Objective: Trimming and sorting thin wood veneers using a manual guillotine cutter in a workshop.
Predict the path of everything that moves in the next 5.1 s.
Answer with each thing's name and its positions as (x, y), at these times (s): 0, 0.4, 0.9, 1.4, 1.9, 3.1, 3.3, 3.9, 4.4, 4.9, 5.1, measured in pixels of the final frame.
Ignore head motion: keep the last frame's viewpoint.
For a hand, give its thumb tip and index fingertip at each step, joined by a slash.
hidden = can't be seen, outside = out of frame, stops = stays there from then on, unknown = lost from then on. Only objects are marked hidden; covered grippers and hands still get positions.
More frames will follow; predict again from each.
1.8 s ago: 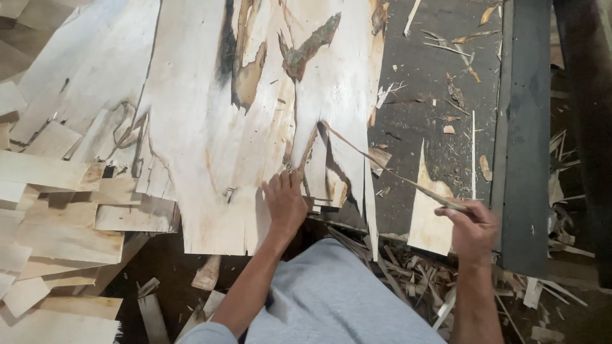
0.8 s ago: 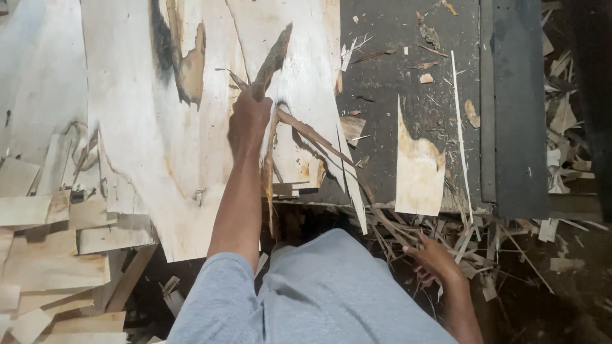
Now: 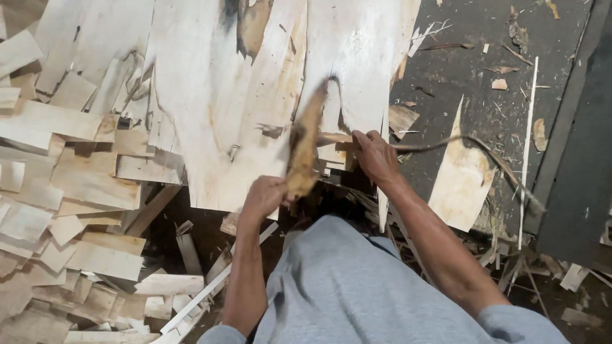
long thin bark strip: (435, 144) (476, 204) hidden hidden hidden hidden hidden hidden hidden hidden hidden
brown forked bark piece: (306, 145) (335, 158) (383, 137) outside hidden hidden hidden hidden hidden hidden hidden
narrow white veneer with pointed tip: (365, 67) (365, 67) (365, 67) (365, 67) (376, 45) (406, 1) outside (476, 11) (432, 38) stops
veneer sheet with brown bark tail: (323, 43) (323, 43) (323, 43) (323, 43) (342, 10) outside outside outside outside outside outside
left hand: (286, 185)/(290, 189) (313, 195)/(320, 197) (364, 190)/(364, 188) (326, 161)/(320, 146) (314, 131)/(296, 113) (347, 88)/(340, 74) (326, 90)/(312, 73) (237, 106)/(212, 93) (247, 137)/(214, 123) (243, 139)/(215, 125) (242, 139)/(213, 126)
right hand: (359, 153)/(359, 132) (385, 218)/(385, 216) (381, 176)/(379, 175) outside (366, 154)/(388, 136) (417, 133)/(415, 122) (417, 133)/(417, 125) (496, 151)/(503, 138) (367, 149)/(370, 147) (361, 155)/(360, 161) (392, 151)/(389, 157)

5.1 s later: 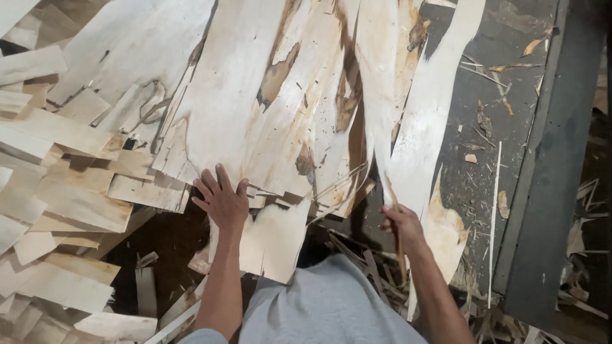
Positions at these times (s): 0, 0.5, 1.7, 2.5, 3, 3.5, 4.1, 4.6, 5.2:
veneer sheet with brown bark tail: (381, 76) (350, 108) (424, 90) (387, 64) (478, 105) stops
long wavy-edged veneer sheet: (225, 100) (225, 100) (225, 100) (229, 95) (365, 92) (390, 105) (604, 166) (471, 204) (561, 290)
left hand: (245, 180)/(219, 165) (242, 179)/(216, 166) (243, 182)/(216, 170) (223, 170)/(215, 166) (318, 232)/(325, 214) (332, 230)/(309, 206) (437, 265)/(436, 230) (423, 221)/(414, 223) (481, 300)/(477, 278)
right hand: (382, 207)/(378, 212) (326, 193)/(325, 197) (448, 192)/(445, 195) (358, 191)/(364, 184) (323, 200)/(322, 211) (349, 188)/(345, 194) (523, 251)/(534, 240) (432, 322)/(437, 294) outside

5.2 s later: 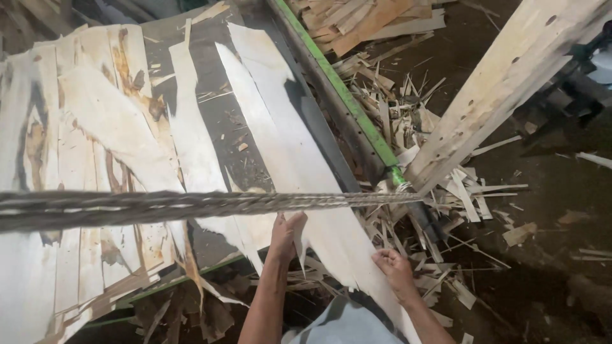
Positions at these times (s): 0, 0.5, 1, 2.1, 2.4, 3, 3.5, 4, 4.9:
long wavy-edged veneer sheet: (301, 167) (328, 162) (333, 151) (331, 130) (327, 132) (330, 127) (373, 200) stops
straight narrow veneer strip: hidden hidden hidden hidden hidden hidden (316, 131) (313, 132) (290, 126)
green guillotine blade arm: (339, 91) (339, 91) (339, 91) (350, 102) (349, 106) (350, 115) (348, 110) (346, 110) (347, 95)
left hand: (302, 213)/(299, 202) (319, 203)/(316, 191) (328, 199)/(311, 177) (334, 172)/(324, 155) (333, 172)/(323, 157) (337, 171)/(328, 155) (323, 169)/(311, 159) (318, 169)/(318, 169) (292, 176)/(287, 169)
right hand: (373, 255)/(370, 258) (394, 249)/(401, 249) (402, 230)/(409, 229) (402, 212)/(409, 180) (399, 210)/(405, 179) (393, 226)/(398, 196) (399, 222)/(404, 187) (401, 226)/(406, 191) (399, 206)/(409, 174)

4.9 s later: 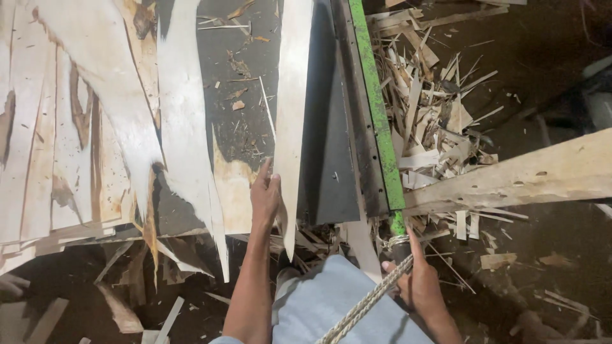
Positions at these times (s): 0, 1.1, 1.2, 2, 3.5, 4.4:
straight narrow veneer strip: (292, 110) (310, 123) (310, 124) (333, 114) (260, 136) (198, 156)
green guillotine blade arm: (374, 100) (378, 97) (375, 98) (375, 110) (368, 120) (371, 128)
left hand: (276, 176)/(274, 162) (309, 193)/(304, 176) (314, 196)/(300, 173) (334, 171)/(323, 148) (320, 194)/(308, 179) (295, 161)/(286, 156)
right hand: (384, 264)/(410, 228) (387, 262)/(412, 225) (384, 261)/(410, 225) (386, 269)/(406, 229) (378, 262)/(395, 233) (378, 265)/(398, 232)

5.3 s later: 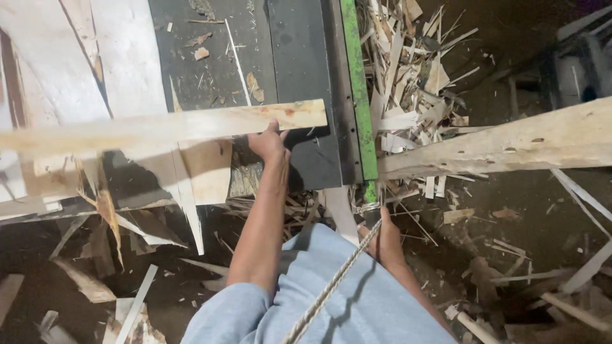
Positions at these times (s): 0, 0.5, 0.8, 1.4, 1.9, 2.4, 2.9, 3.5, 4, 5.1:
long wavy-edged veneer sheet: (339, 208) (339, 208) (339, 208) (339, 208) (339, 208) (339, 208) hidden hidden hidden (318, 131)
straight narrow veneer strip: (163, 129) (244, 112) (227, 133) (212, 132) (208, 112) (211, 115) (207, 134) (240, 177) outside hidden
green guillotine blade arm: (359, 86) (364, 86) (358, 84) (360, 82) (358, 86) (359, 107) (366, 99) (404, 59) stops
left hand: (275, 120)/(265, 115) (200, 184)/(193, 168) (222, 150)/(228, 154) (223, 134)/(228, 134) (237, 119)/(240, 118) (244, 119)/(246, 121) (225, 148)/(226, 141) (259, 211)/(259, 206) (21, 316)/(44, 286) (267, 246)/(267, 247)
right hand: (359, 226)/(369, 210) (365, 231)/(381, 212) (364, 232)/(381, 211) (369, 236)/(386, 214) (367, 232)/(381, 212) (360, 227)/(374, 210) (365, 233)/(374, 225) (337, 220)/(336, 216) (185, 265)/(179, 231) (326, 239)/(337, 218)

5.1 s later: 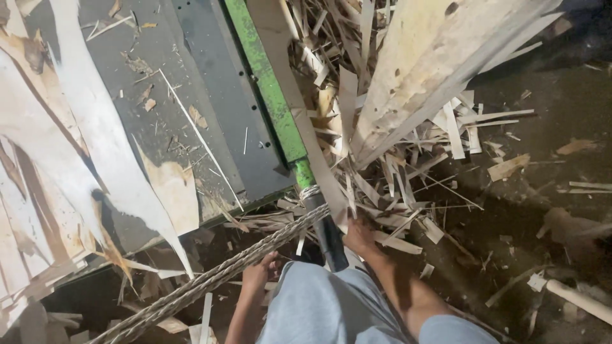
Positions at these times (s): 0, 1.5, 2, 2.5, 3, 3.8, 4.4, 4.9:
long wavy-edged veneer sheet: (308, 134) (317, 27) (204, 82) (209, 121) (211, 106) (229, 116) (247, 106) (241, 103)
green guillotine blade arm: (263, 72) (263, 72) (263, 72) (263, 72) (263, 72) (263, 72) (263, 72) (219, 66)
left hand: (272, 253)/(276, 254) (369, 70)/(317, 46) (185, 88)/(180, 66) (227, 152)/(226, 143) (232, 133)/(220, 113) (257, 181)/(243, 162) (276, 213)/(260, 190) (276, 197)/(263, 173)
right hand: (346, 234)/(351, 211) (398, 190)/(399, 175) (352, 181)/(351, 136) (342, 228)/(345, 201) (313, 238)/(312, 209) (293, 246)/(289, 229) (315, 247)/(314, 233) (328, 227)/(335, 197)

